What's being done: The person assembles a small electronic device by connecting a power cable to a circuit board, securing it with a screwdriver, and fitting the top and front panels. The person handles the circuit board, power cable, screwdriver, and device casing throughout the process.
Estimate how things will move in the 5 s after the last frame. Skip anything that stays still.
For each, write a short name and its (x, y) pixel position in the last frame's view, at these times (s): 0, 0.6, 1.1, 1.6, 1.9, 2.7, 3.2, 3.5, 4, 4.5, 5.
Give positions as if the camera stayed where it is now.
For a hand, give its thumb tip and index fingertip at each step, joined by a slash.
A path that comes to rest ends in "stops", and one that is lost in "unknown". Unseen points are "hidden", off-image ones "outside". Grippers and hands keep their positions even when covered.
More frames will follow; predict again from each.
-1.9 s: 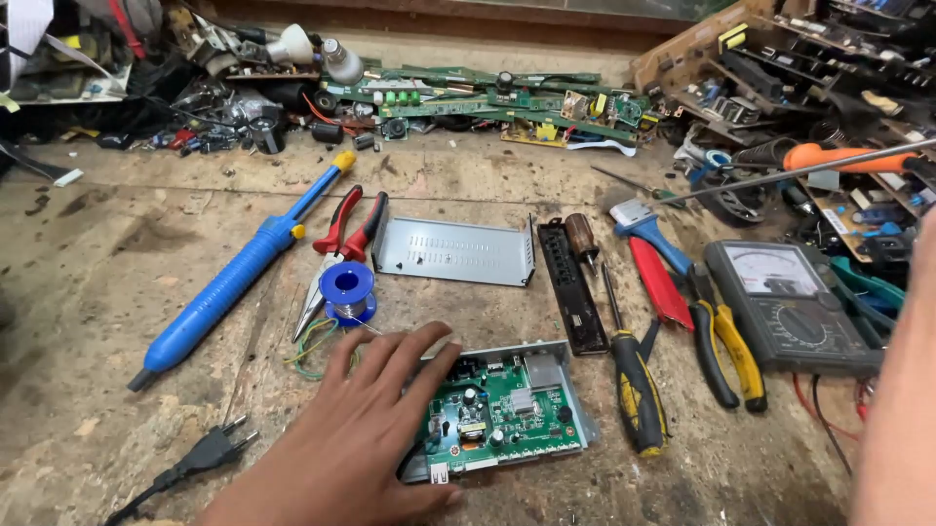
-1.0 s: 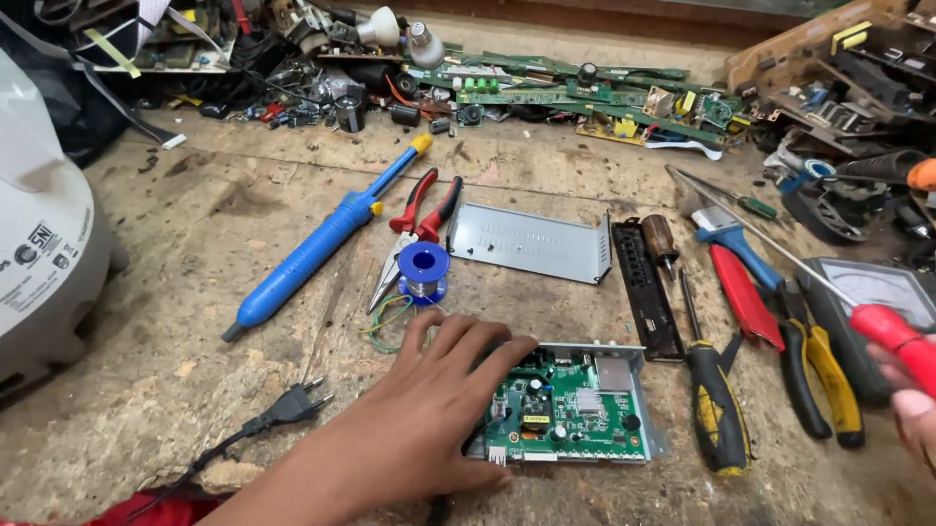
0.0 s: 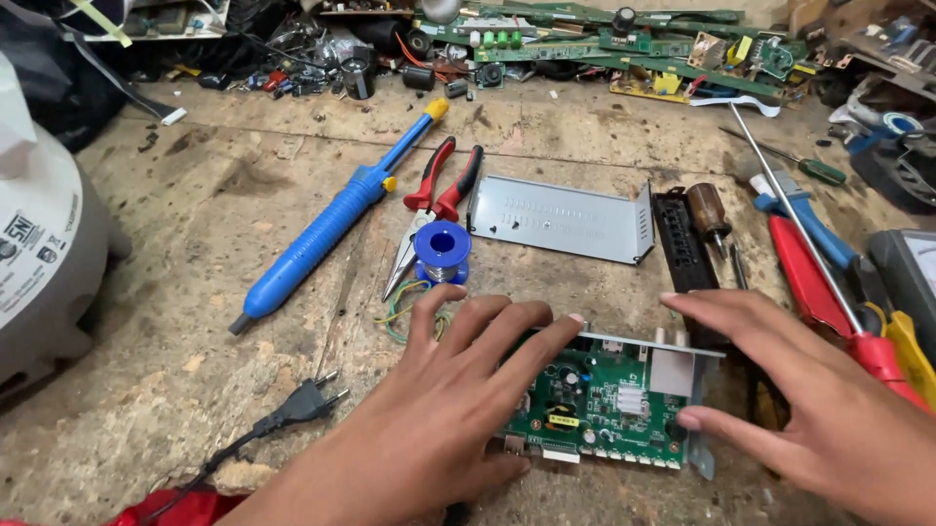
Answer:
metal chassis with green circuit board: (592, 397) (596, 401) (583, 398) (567, 401) (567, 401) (589, 436) (591, 443) stops
black power cable with plug: (260, 428) (260, 428) (260, 428) (260, 428) (258, 430) (233, 457) (288, 505) outside (285, 514) (286, 520) outside
left hand: (517, 458)/(577, 327) (520, 482)/(585, 332) (549, 480)/(554, 303) (460, 347)/(461, 339) outside/(386, 498) (443, 390)/(457, 393) (480, 367)/(475, 383) (490, 372)/(472, 392) (493, 379)/(484, 392) stops
right hand: (686, 419)/(663, 299) (702, 430)/(675, 323) (690, 463)/(664, 325) (705, 353)/(705, 297) (683, 390)/(678, 297) (605, 495)/(557, 358) outside/(556, 367) outside/(555, 367) outside/(554, 367) (608, 517)/(552, 374) (609, 516)/(550, 367)

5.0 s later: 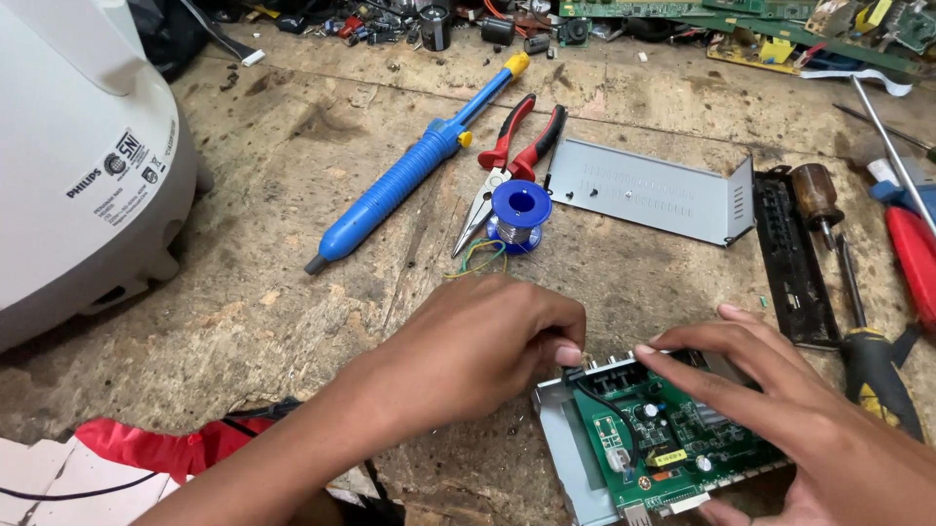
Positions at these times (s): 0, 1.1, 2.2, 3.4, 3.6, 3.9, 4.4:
metal chassis with green circuit board: (664, 432) (664, 430) (662, 377) (649, 384) stops
black power cable with plug: (371, 470) (355, 469) (298, 426) stops
black plastic front panel: (796, 257) (796, 257) (796, 257) (840, 238) (934, 233) outside outside
left hand: (573, 353)/(563, 368) (595, 363)/(542, 373) (622, 495)/(630, 311) (648, 482)/(656, 310) (632, 454)/(638, 303) (605, 487)/(619, 323) (577, 477)/(609, 315)
right hand: (681, 505)/(635, 345) (681, 492)/(632, 347) (818, 348)/(843, 236) (869, 323)/(888, 304) outside outside outside

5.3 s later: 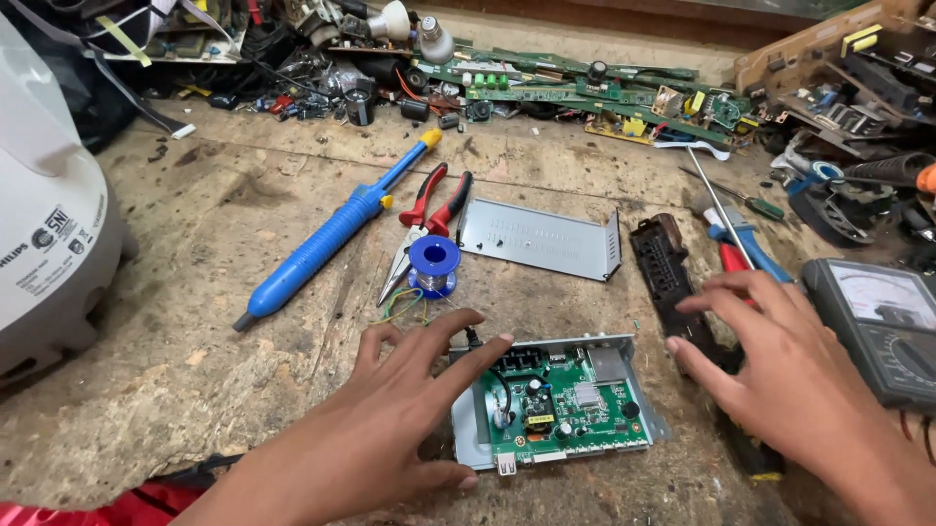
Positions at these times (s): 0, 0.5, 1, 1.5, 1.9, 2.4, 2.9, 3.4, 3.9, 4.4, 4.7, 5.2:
metal chassis with green circuit board: (547, 400) (547, 400) (552, 392) (571, 349) (574, 364) (572, 372) (566, 384) (576, 395) (579, 393) (575, 389) (572, 390) (568, 398)
black power cable with plug: (212, 465) (212, 465) (212, 465) (411, 319) (404, 335) (403, 340) (393, 338) (378, 348) (373, 349) (376, 341) stops
left hand: (475, 483)/(508, 343) (474, 476)/(501, 342) (431, 438)/(517, 344) (413, 369)/(535, 364) (440, 385)/(537, 396) (459, 389)/(540, 401) (450, 384)/(530, 404) (432, 351)/(520, 418) (410, 392)/(460, 419) (430, 369)/(459, 408) (433, 364)/(462, 403) (400, 376)/(460, 408)
right hand: (680, 351)/(683, 311) (671, 348)/(663, 309) (663, 374)/(650, 354) (683, 372)/(684, 342) (687, 411)/(695, 361) (689, 421)/(696, 367) (679, 438)/(686, 386) (686, 465)/(675, 395) (683, 451)/(708, 425) (690, 454)/(712, 427) (692, 461)/(715, 434) (681, 471)/(720, 436)

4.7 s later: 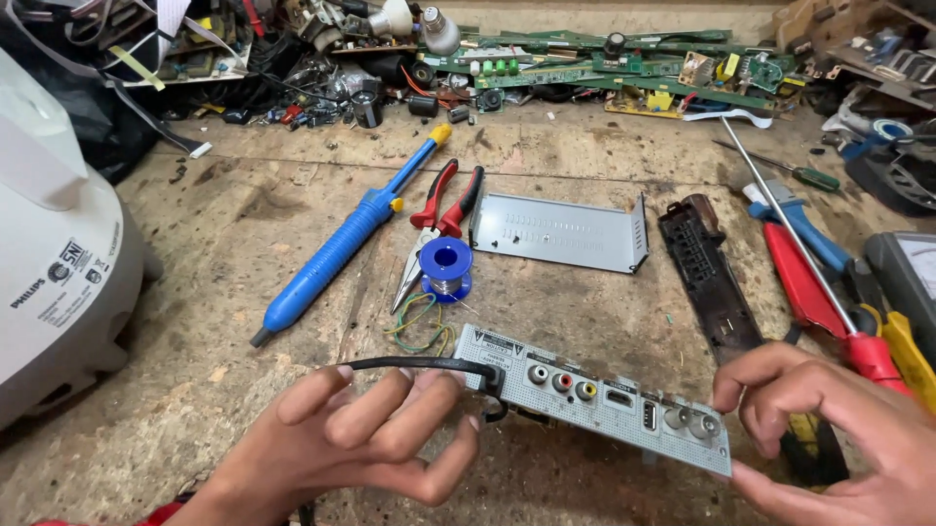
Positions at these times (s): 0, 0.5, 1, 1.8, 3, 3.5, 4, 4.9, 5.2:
metal chassis with green circuit board: (591, 400) (585, 411) (563, 432) (518, 428) (579, 429) (591, 423) (592, 447) (561, 450) (558, 454)
black power cable with plug: (373, 362) (374, 357) (377, 340) (411, 311) (545, 290) (425, 384) (489, 380) (573, 338) (440, 390)
small silver screw: (546, 241) (546, 241) (546, 241) (546, 241) (620, 384) (617, 414) (617, 441) hidden hidden
left hand: (431, 385)/(458, 430) (396, 399)/(458, 434) (387, 392)/(487, 429) (408, 349)/(525, 393) (467, 372)/(601, 366) (648, 490)/(606, 384) (598, 496)/(594, 434) (565, 491)/(555, 438) (566, 487)/(562, 442)
right hand: (731, 478)/(756, 448) (717, 493)/(761, 455) outside/(742, 493) (547, 249)/(539, 229) (641, 395)/(623, 383) (633, 431)/(624, 398) (635, 449)/(623, 431) (604, 438)/(573, 413) (604, 456)/(566, 421)

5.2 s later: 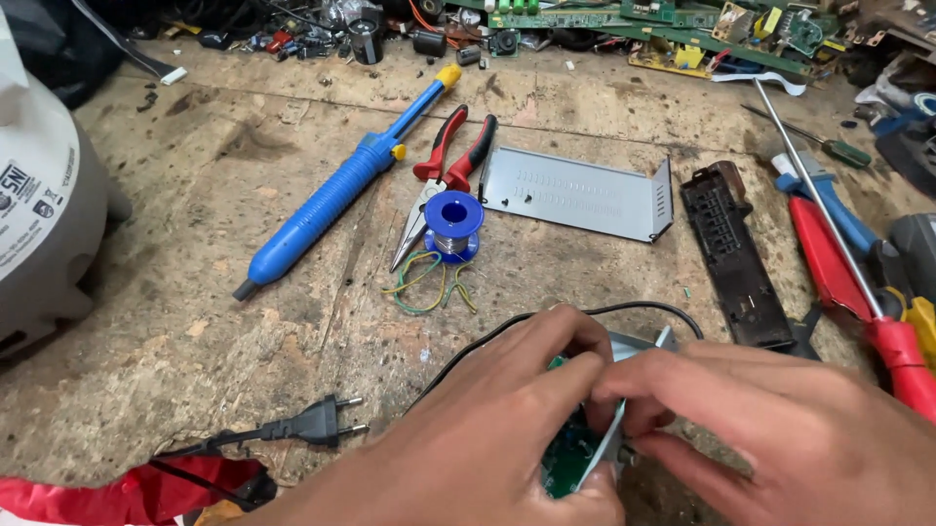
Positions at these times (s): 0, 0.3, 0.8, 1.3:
metal chassis with green circuit board: (592, 431) (597, 434) (607, 417) (611, 411)
black power cable with plug: (461, 355) (439, 376) (448, 384) (450, 380)
left hand: (606, 468)/(598, 418) (608, 479)/(593, 424) (630, 458)/(611, 438) (634, 462)/(606, 440)
right hand: (640, 434)/(601, 395) (640, 446)/(619, 408) (629, 449)/(617, 364) (628, 453)/(613, 344)

